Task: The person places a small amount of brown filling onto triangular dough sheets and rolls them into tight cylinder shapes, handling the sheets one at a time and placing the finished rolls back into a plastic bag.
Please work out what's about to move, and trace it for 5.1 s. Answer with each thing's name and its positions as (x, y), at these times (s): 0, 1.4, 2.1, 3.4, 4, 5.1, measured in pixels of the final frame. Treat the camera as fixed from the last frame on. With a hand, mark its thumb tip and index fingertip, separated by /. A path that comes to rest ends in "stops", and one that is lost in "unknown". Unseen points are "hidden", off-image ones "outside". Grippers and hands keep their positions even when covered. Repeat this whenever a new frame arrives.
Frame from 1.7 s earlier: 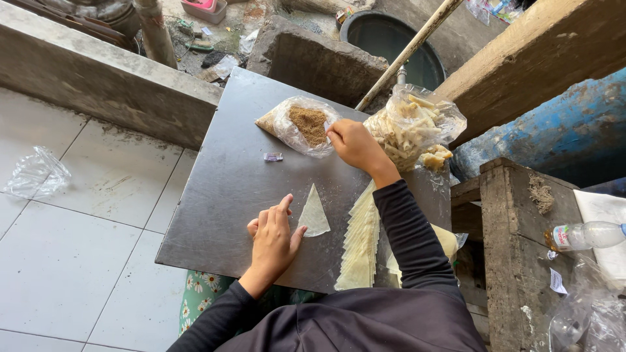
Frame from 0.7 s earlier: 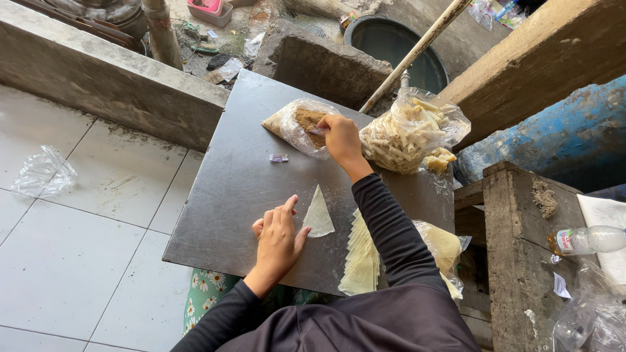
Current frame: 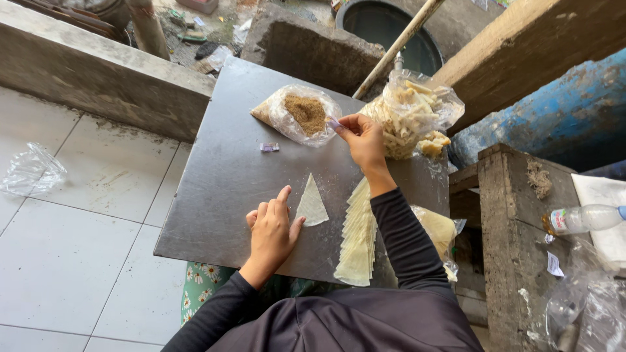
small purple paper scoop: (335, 124) (322, 212) (307, 109) (312, 116) stops
left hand: (302, 220)/(287, 188) (298, 221)/(293, 192) (300, 224)/(290, 194) (312, 218)/(313, 192) stops
right hand: (334, 127)/(337, 125) (333, 215)/(329, 213) (319, 111)/(318, 106) (328, 215)/(329, 212) (327, 217)/(330, 215) (325, 213)/(325, 208)

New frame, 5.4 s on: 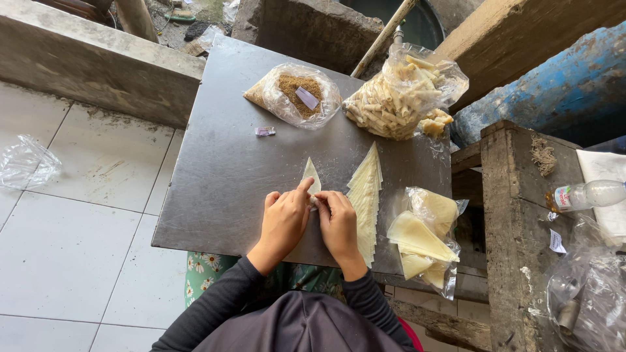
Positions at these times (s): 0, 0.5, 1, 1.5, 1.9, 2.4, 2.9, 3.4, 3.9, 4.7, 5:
left hand: (308, 205)/(309, 178) (307, 206)/(310, 178) (307, 205)/(310, 178) (307, 208)/(311, 178) (310, 203)/(316, 185) (307, 198)/(310, 177) (311, 196)/(314, 173) (314, 188)/(305, 158) (313, 194)/(315, 167) (310, 191)/(301, 166) (310, 187)/(301, 164)
right hand: (319, 201)/(318, 194) (319, 199)/(317, 194) (324, 197)/(318, 191) (315, 198)/(316, 187) (317, 199)/(314, 175) (316, 207)/(322, 174) (318, 196)/(321, 173) (313, 185)/(309, 154) (324, 187)/(327, 156) (320, 190)/(320, 165) (318, 188)/(321, 163)

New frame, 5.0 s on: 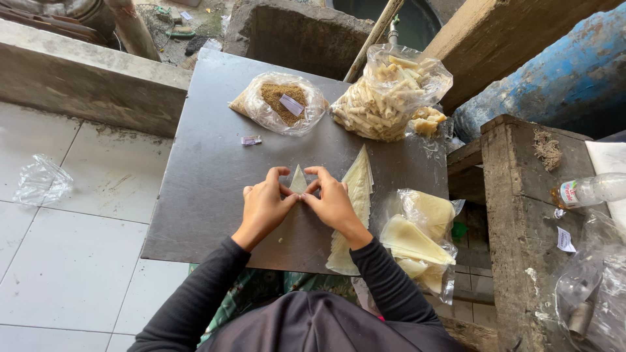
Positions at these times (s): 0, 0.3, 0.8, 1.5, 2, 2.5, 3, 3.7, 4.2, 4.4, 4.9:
triangular dough sheet: (298, 184) (300, 184) (299, 184) (299, 186) (299, 189) (299, 185) (303, 172) hidden hidden hidden hidden
left hand: (296, 195)/(287, 172) (295, 196)/(297, 175) (296, 193)/(285, 170) (294, 196)/(291, 176) (292, 197)/(294, 179) (291, 178)/(273, 148) (280, 171)/(261, 139) (331, 274)/(337, 227) (331, 256)/(333, 228) (332, 254)/(332, 223) (338, 254)/(346, 226)
right hand: (304, 195)/(307, 170) (307, 196)/(305, 170) (305, 194)/(309, 166) (306, 197)/(305, 171) (305, 199)/(303, 174) (300, 176)/(311, 151) (301, 173)/(300, 156) (407, 96)/(416, 82) (333, 270)/(341, 247) (336, 260)/(340, 247) (363, 243)/(360, 244)

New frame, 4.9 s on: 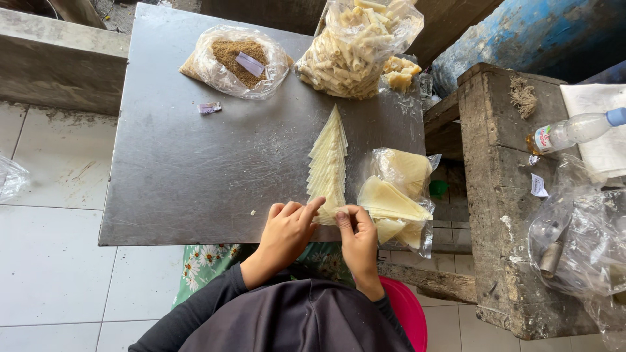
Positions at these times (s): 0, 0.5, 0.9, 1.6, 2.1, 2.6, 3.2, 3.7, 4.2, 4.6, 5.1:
small purple paper scoop: (249, 64) (249, 64) (249, 64) (249, 64) (244, 67) (242, 66) (249, 53) (273, 143) (260, 179) (267, 177) (266, 82)
triangular dough sheet: (329, 198) (357, 173) (260, 157) (266, 167) stops
triangular dough sheet: hidden (359, 175) (263, 159) (268, 169) stops
left hand: (316, 225)/(321, 197) (266, 213)/(262, 187) (146, 189)/(120, 171) (256, 188)/(237, 163) (258, 189)/(240, 161) (248, 185)/(241, 162) (253, 188)/(237, 161) stops
right hand: (340, 212)/(337, 213) (366, 160)/(362, 160) (260, 169)/(260, 164) (245, 76)/(252, 61) (249, 74)/(253, 65) (251, 57)/(247, 62) (255, 56)/(256, 52) (282, 142)/(279, 139) (274, 179)/(269, 177) (279, 182)/(275, 178) (277, 92)/(275, 87)

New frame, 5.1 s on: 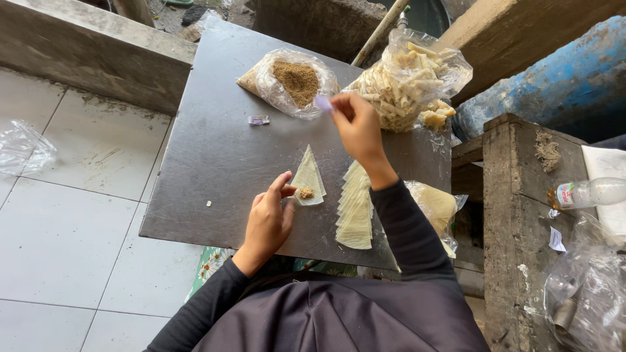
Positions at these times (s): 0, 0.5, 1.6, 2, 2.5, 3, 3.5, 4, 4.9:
small purple paper scoop: (323, 103) (297, 83) stops
left hand: (292, 201)/(288, 175) (302, 197)/(299, 170) (306, 195)/(303, 168) (304, 196)/(302, 167) (303, 199)/(299, 166) (299, 199)/(307, 174) (300, 182)/(303, 159) (299, 190)/(308, 167) (303, 185)/(301, 159)
right hand: (331, 113)/(330, 108) (326, 137)/(326, 125) (327, 204)/(328, 199) (316, 199)/(319, 196) (309, 196)/(310, 194) (308, 207)/(307, 194) (311, 186)/(312, 182) (314, 192)/(313, 187) (309, 188)/(318, 187)

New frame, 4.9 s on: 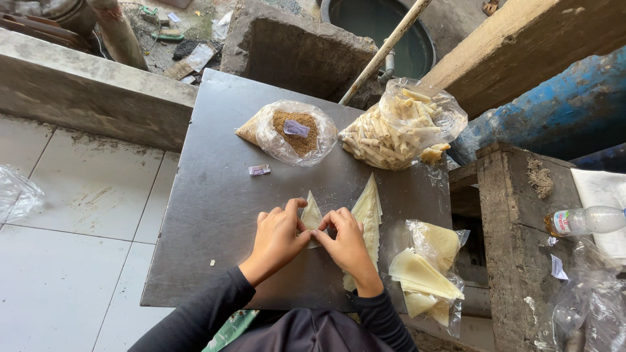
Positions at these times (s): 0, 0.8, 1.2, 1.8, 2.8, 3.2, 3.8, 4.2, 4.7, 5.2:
triangular dough sheet: (311, 218) (311, 218) (313, 218) (306, 207) (310, 191) (349, 174) (423, 93) hidden hidden hidden
left hand: (308, 232)/(304, 205) (310, 227)/(308, 209) (308, 224)/(311, 207) (308, 221)/(298, 179) (308, 229)/(298, 180) (308, 228)/(298, 180) (307, 229)/(298, 182) (304, 222)/(297, 186) (305, 236)/(300, 201) (304, 240)/(302, 204)
right hand: (313, 233)/(322, 231) (316, 230)/(318, 224) (317, 226)/(317, 221) (310, 195)/(322, 187) (321, 187)/(320, 183) (353, 172)/(351, 164) (433, 103)/(430, 99) (391, 100)/(391, 96) (302, 122)/(301, 119) (302, 117)/(298, 118)

